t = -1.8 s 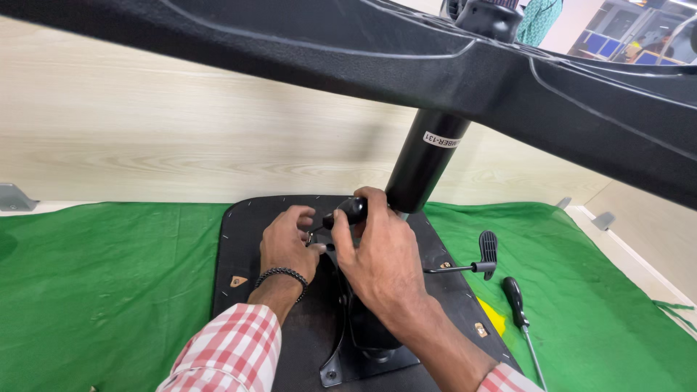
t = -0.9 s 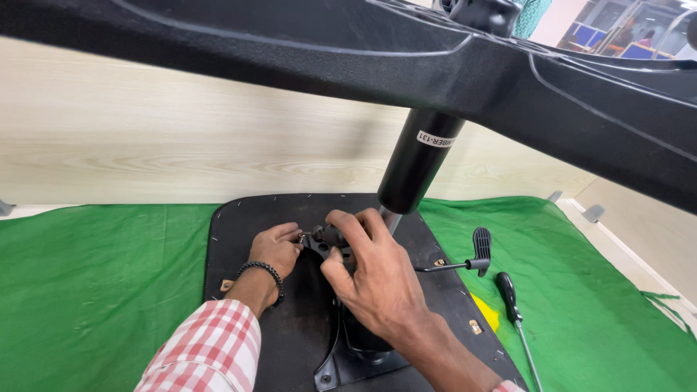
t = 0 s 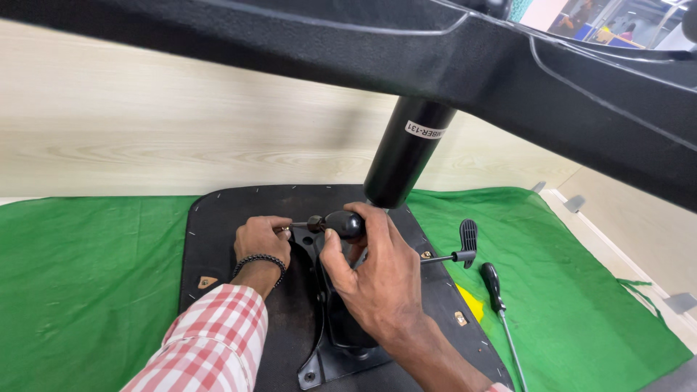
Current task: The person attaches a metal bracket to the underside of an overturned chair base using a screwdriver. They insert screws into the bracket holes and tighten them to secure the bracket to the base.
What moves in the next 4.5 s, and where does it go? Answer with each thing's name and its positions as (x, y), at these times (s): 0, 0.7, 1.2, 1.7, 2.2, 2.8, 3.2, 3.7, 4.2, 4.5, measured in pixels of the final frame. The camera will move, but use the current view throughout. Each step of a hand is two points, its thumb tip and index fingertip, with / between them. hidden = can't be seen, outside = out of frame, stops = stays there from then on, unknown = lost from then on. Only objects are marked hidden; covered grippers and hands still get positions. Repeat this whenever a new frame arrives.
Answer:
black-handled screwdriver: (327, 224) (341, 239) stops
left hand: (285, 232)/(287, 221) (291, 228)/(286, 229) (286, 230)/(290, 228) (292, 229)/(283, 229) (295, 229)/(285, 234) (288, 232)/(286, 234) (290, 229)/(278, 235) (291, 232)/(288, 231) (306, 228)/(282, 221) (293, 233)/(288, 233)
right hand: (329, 236)/(353, 208) (326, 246)/(355, 234) stops

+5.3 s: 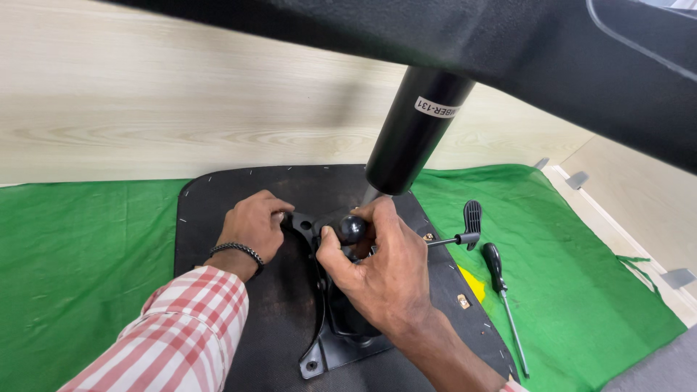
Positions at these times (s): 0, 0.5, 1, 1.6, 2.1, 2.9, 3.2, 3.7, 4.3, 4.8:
black-handled screwdriver: (342, 229) (341, 230) (341, 230) (340, 230) (343, 228) (341, 230) (341, 235) (346, 247) (343, 310) (344, 362)
left hand: (281, 212)/(292, 210) (291, 205)/(274, 199) (280, 217)/(274, 220) (280, 216)/(270, 201) (276, 216)/(270, 216) (278, 229)/(258, 218) (277, 255)/(257, 241) (182, 300)/(166, 303) outside outside
right hand: (326, 237)/(357, 222) (324, 237)/(358, 223) (324, 236)/(357, 223) (324, 235)/(356, 222) (326, 235)/(358, 226) (322, 236)/(355, 227) (322, 241)/(356, 228) (332, 244)/(368, 245) (358, 317)/(383, 318) (364, 367)/(385, 364)

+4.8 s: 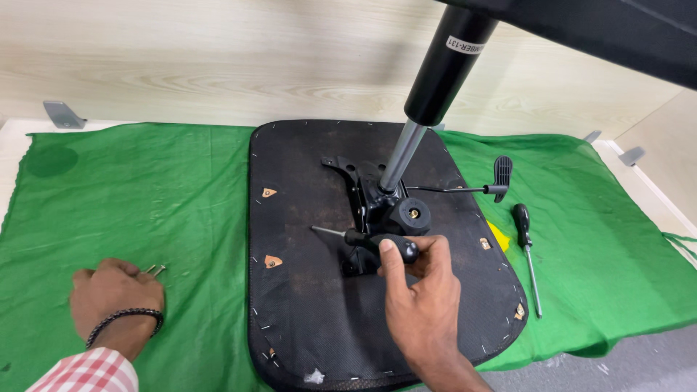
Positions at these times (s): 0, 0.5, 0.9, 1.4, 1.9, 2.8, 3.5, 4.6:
black-handled screwdriver: (370, 242) (378, 265) (425, 283) (460, 300) (468, 321) (476, 314) (499, 224) (486, 137)
left hand: (143, 278)/(132, 274) (280, 258)/(271, 242) (362, 291)/(359, 278) (383, 315)/(379, 315) (384, 319)/(382, 322) (383, 321)/(381, 315) (416, 242)/(412, 234) (432, 164)/(425, 147)
right hand: (385, 244)/(403, 250) (425, 257)/(422, 260) (479, 277)/(469, 277) (510, 284)/(495, 285) (502, 311)/(498, 316) (500, 300)/(499, 305) (525, 210)/(517, 215) (503, 132)/(493, 135)

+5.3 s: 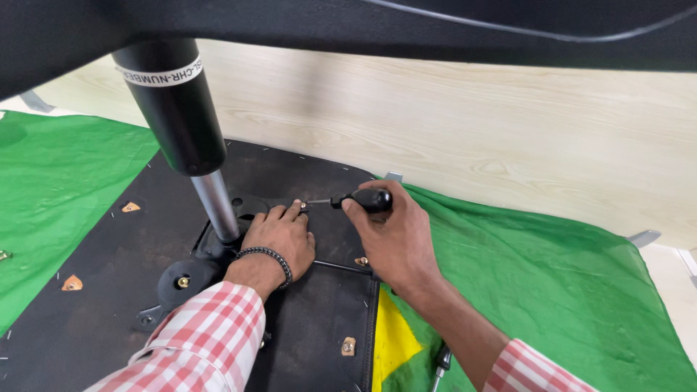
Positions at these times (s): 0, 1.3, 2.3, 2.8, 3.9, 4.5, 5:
black-handled screwdriver: (346, 201) (329, 174) (336, 181) (333, 182) (324, 175) (319, 169) (323, 163)
left hand: (309, 236)/(298, 217) (293, 235)/(293, 221) (297, 237)/(297, 215) (294, 237)/(299, 216) (296, 240)/(300, 217) (306, 193)/(302, 196) (307, 196)/(304, 190)
right hand: (347, 204)/(365, 194) (337, 177)/(332, 165) (341, 191)/(342, 172) (338, 170)/(362, 167) (323, 159)/(338, 150) (301, 169)/(314, 171) (311, 176)/(326, 153)

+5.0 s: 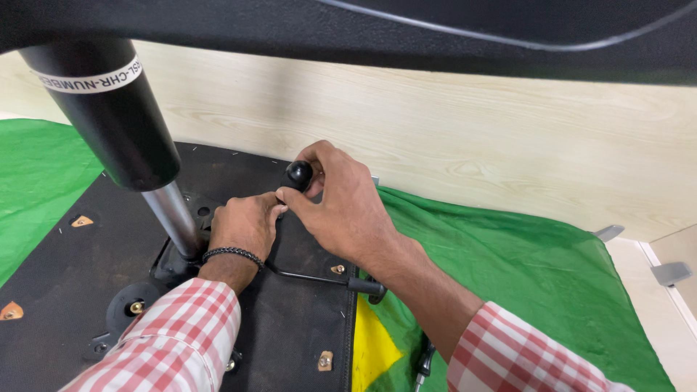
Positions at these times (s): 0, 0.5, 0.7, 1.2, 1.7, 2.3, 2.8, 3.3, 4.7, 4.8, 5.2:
right hand: (283, 192)/(299, 167) (294, 189)/(294, 155) (285, 176)/(304, 173) (303, 182)/(298, 146) (286, 180)/(290, 150) (291, 189)/(295, 166) (291, 187)/(310, 179) (300, 190)/(287, 161) (309, 186)/(297, 153) (298, 185)/(307, 150) (313, 187)/(313, 152)

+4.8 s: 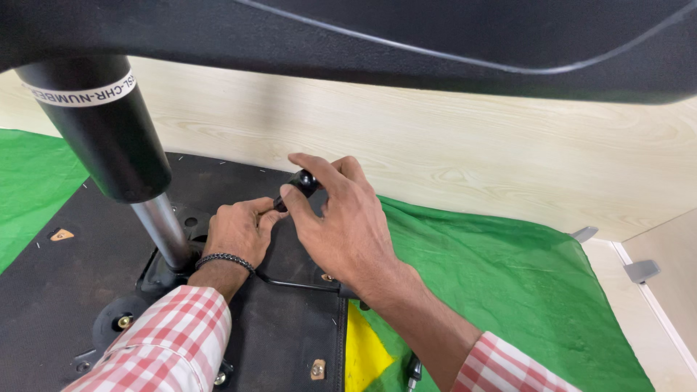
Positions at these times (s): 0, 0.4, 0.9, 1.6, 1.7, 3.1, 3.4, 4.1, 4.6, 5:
black-handled screwdriver: (294, 188) (294, 190) (294, 186) (294, 188) (295, 188) (300, 197) (296, 194) (294, 204) (295, 205) (298, 209)
right hand: (292, 195)/(300, 160) (307, 197)/(306, 162) (295, 191)/(309, 175) (302, 195)/(307, 164) (306, 195)/(301, 160) (292, 197)/(313, 191) (301, 204)/(296, 176) (295, 204)/(318, 187) (292, 211)/(311, 194) (311, 219)/(309, 196)

